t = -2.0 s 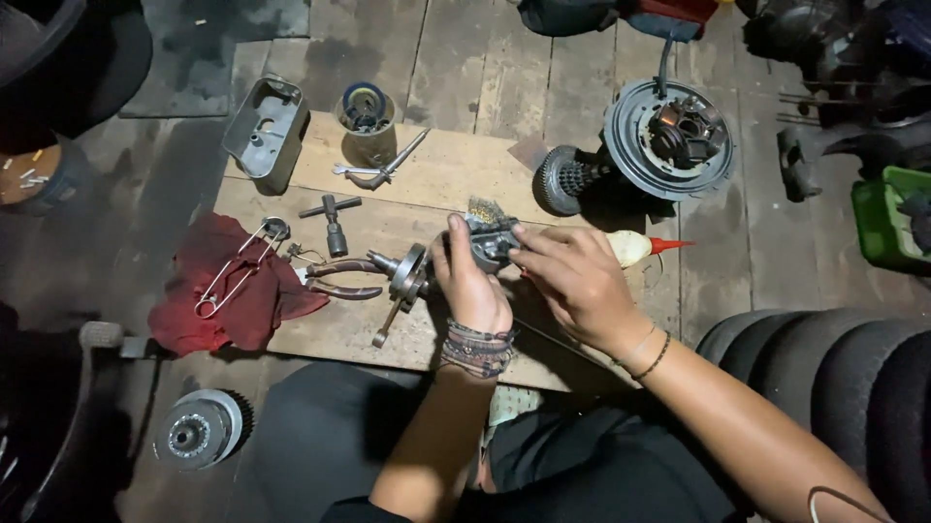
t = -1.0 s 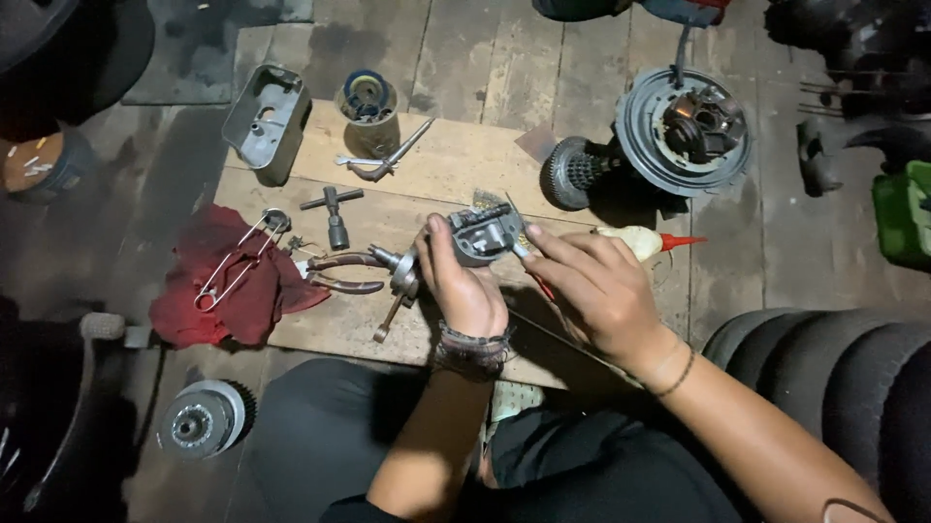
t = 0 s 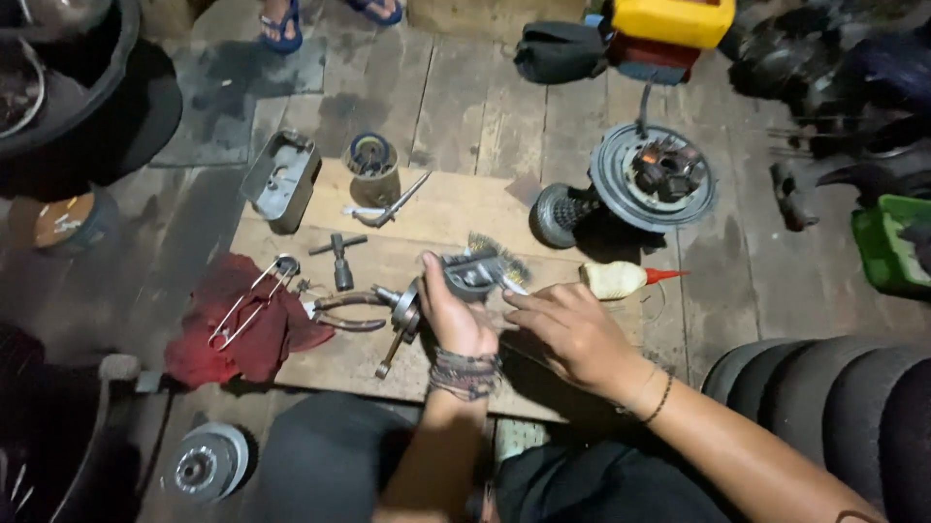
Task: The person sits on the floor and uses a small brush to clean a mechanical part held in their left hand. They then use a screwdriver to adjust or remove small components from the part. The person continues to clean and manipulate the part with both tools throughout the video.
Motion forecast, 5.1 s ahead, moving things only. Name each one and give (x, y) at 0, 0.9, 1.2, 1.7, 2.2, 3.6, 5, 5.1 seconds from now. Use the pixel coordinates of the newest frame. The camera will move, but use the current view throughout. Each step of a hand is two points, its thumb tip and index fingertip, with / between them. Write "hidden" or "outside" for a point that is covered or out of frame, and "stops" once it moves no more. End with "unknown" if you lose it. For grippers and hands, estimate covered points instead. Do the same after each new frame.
gray metal carburetor part: (471, 273) (483, 278) (470, 275) (487, 277) (487, 280) (509, 293) stops
thin metal screwdriver pick: hidden hidden hidden hidden (525, 278) (556, 291) (543, 278) (544, 279)
left hand: (427, 249)/(435, 254) (435, 265)/(444, 270) (423, 255)/(431, 257) (438, 256)/(451, 262) (437, 253)/(450, 252) (456, 255)/(478, 254) (451, 256)/(469, 263) (453, 256)/(473, 264)
right hand: (525, 333)/(514, 320) (523, 324)/(513, 317) (519, 336)/(514, 331) (528, 320)/(515, 314) (565, 289)/(544, 285) (589, 301)/(567, 290) (602, 257)/(578, 254) (598, 258)/(574, 255)

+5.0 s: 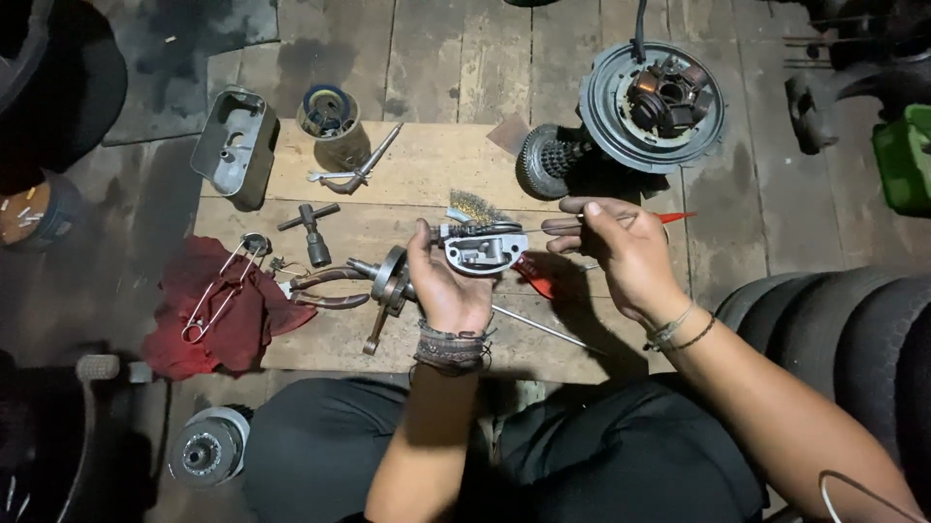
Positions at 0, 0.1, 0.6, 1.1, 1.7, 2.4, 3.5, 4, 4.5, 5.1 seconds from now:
gray metal carburetor part: (483, 248) (486, 249) (490, 251) (495, 250) (498, 254) (571, 283) (406, 248) (398, 250) (400, 251) (396, 258)
thin metal screwdriver pick: (535, 230) (536, 230) (545, 232) (552, 231) (562, 252) (599, 267) stops
thin cleaning wire: hidden hidden hidden hidden hidden hidden (459, 242) (421, 233) (423, 229) (409, 247)
left hand: (422, 221)/(443, 226) (423, 220)/(449, 227) (429, 218)/(456, 219) (429, 222)/(457, 216) (449, 231)/(463, 237) (536, 252)/(546, 262) (326, 211)/(362, 211) (340, 239)/(363, 230) (345, 245)/(364, 232) (352, 247)/(374, 236)
right hand: (592, 207)/(565, 206) (587, 209)/(561, 207) (574, 215)/(549, 215) (577, 213)/(555, 210) (603, 222)/(588, 220) (639, 267)/(641, 271) (489, 220)/(473, 221) (468, 242)/(447, 239) (466, 232)/(450, 238) (438, 245)/(421, 250)

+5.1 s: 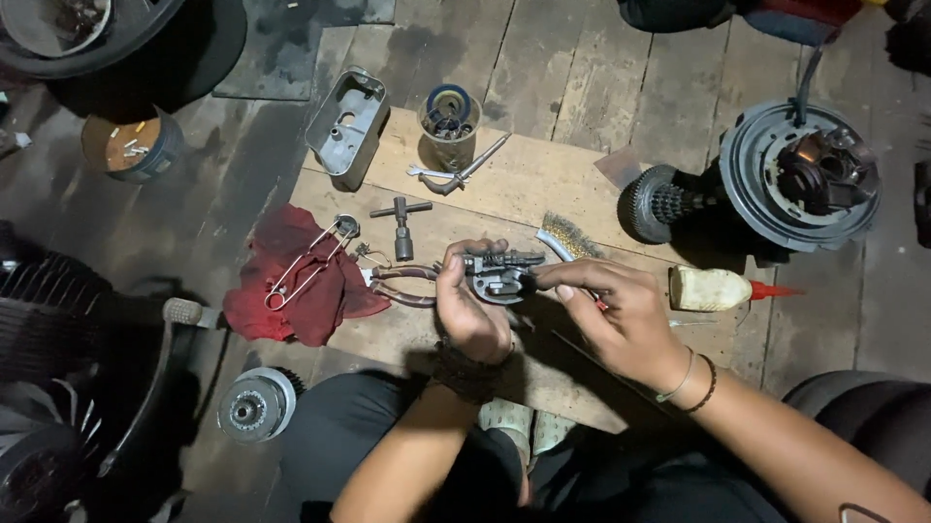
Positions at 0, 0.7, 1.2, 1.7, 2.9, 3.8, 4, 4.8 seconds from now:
gray metal carburetor part: (498, 278) (490, 268) (518, 285) stops
thin cleaning wire: (529, 278) (534, 267) (545, 275) (556, 282) (563, 281) (548, 279) (544, 279) (626, 290)
left hand: (457, 257)/(479, 250) (441, 245)/(457, 242) (487, 256)/(497, 254) (475, 246)/(499, 248) (464, 244)/(492, 246) (477, 246)/(501, 249) (472, 244)/(500, 250) (454, 248)/(484, 249)
right hand: (561, 283)/(541, 283) (553, 266)/(539, 251) (557, 294)/(566, 283) (562, 296)/(570, 284) (574, 297)/(577, 272) (555, 294)/(560, 272) (547, 291)/(555, 272) (647, 302)/(644, 288)

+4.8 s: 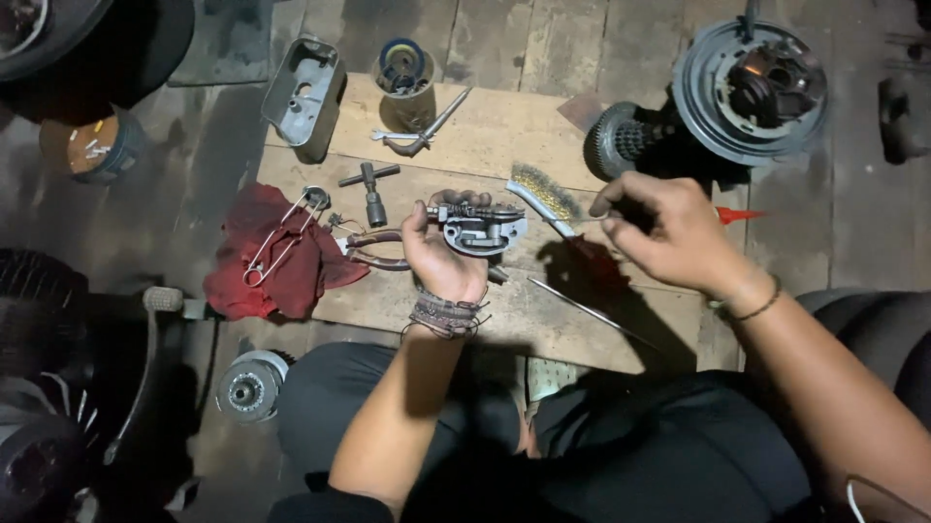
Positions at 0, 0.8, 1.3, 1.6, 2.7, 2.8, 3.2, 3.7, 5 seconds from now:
gray metal carburetor part: (480, 230) (626, 270) (625, 285) (614, 277) (559, 242) (552, 240) (525, 236) (538, 237) (550, 241)
thin cleaning wire: (585, 219) (676, 264) (712, 282) hidden hidden hidden hidden hidden (588, 227)
left hand: (416, 201)/(447, 199) (595, 231)/(604, 236) (586, 245)/(597, 247) (574, 239)/(593, 246) (516, 216)/(538, 214) (512, 213)/(534, 212) (487, 208)/(507, 208) (502, 220)/(518, 209) (502, 218)/(523, 216)
right hand: (605, 228)/(601, 215) (755, 294)/(756, 298) (737, 281)/(736, 292) (706, 289)/(715, 293) (626, 256)/(628, 251) (610, 247)/(612, 245) (568, 239)/(581, 232) (575, 238)/(589, 236) (601, 239)/(607, 219)

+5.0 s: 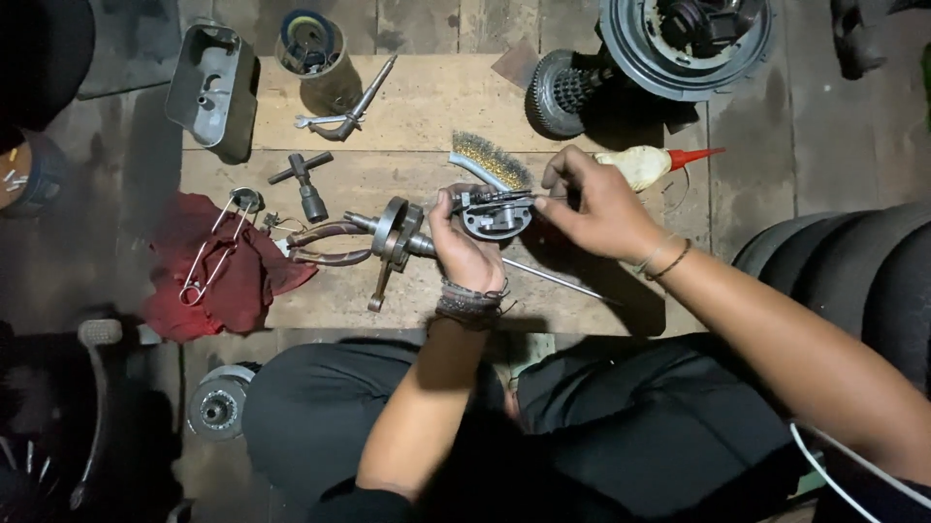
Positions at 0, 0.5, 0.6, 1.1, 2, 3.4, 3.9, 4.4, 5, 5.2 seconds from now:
gray metal carburetor part: (495, 214) (557, 229) (557, 230) (551, 230) (514, 220) stops
thin cleaning wire: (529, 193) hidden hidden hidden hidden hidden hidden hidden (556, 205) (558, 203)
left hand: (440, 196)/(464, 191) (517, 202)/(533, 202) (518, 203)/(534, 203) (512, 204)/(527, 205) (462, 202)/(481, 197) (472, 203)/(491, 194) (462, 201)/(488, 196) (459, 201)/(487, 197) (450, 201)/(472, 195) (454, 200)/(477, 193)
right hand: (545, 204)/(548, 182) (704, 197)/(705, 191) (716, 198)/(713, 195) (673, 209)/(676, 214) (578, 217)/(576, 204) (558, 224)/(566, 205) (553, 230)/(560, 214) (552, 224)/(557, 205) (564, 215)/(575, 201) (571, 215)/(589, 207)

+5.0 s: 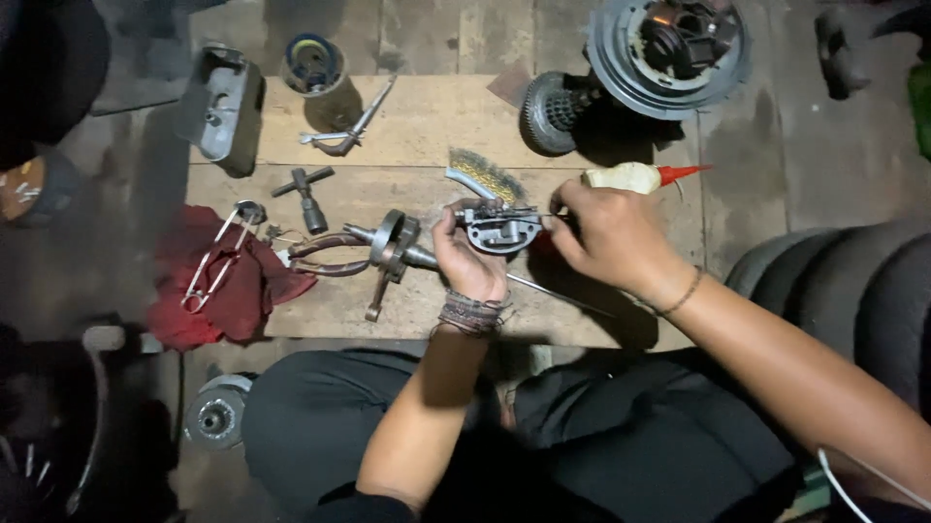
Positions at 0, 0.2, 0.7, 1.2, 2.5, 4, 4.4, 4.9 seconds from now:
gray metal carburetor part: (502, 228) (503, 230) (507, 233) (510, 236) (507, 243) (482, 247) (474, 240) (470, 238)
thin cleaning wire: (547, 215) (548, 213) (547, 215) (551, 223) (555, 249) hidden (509, 229) (505, 233)
left hand: (447, 212)/(467, 206) (450, 211)/(472, 204) (456, 211)/(478, 207) (461, 212)/(483, 210) (461, 207)/(485, 209) (431, 221)/(452, 219) (418, 222)/(439, 218) (414, 226)/(437, 218)
right hand: (555, 224)/(565, 211) (562, 225)/(578, 217) (555, 226)/(574, 220) (559, 232)/(572, 225) (570, 252)/(576, 244) (547, 226)/(553, 213) (535, 234)/(527, 225) (521, 239)/(513, 230)

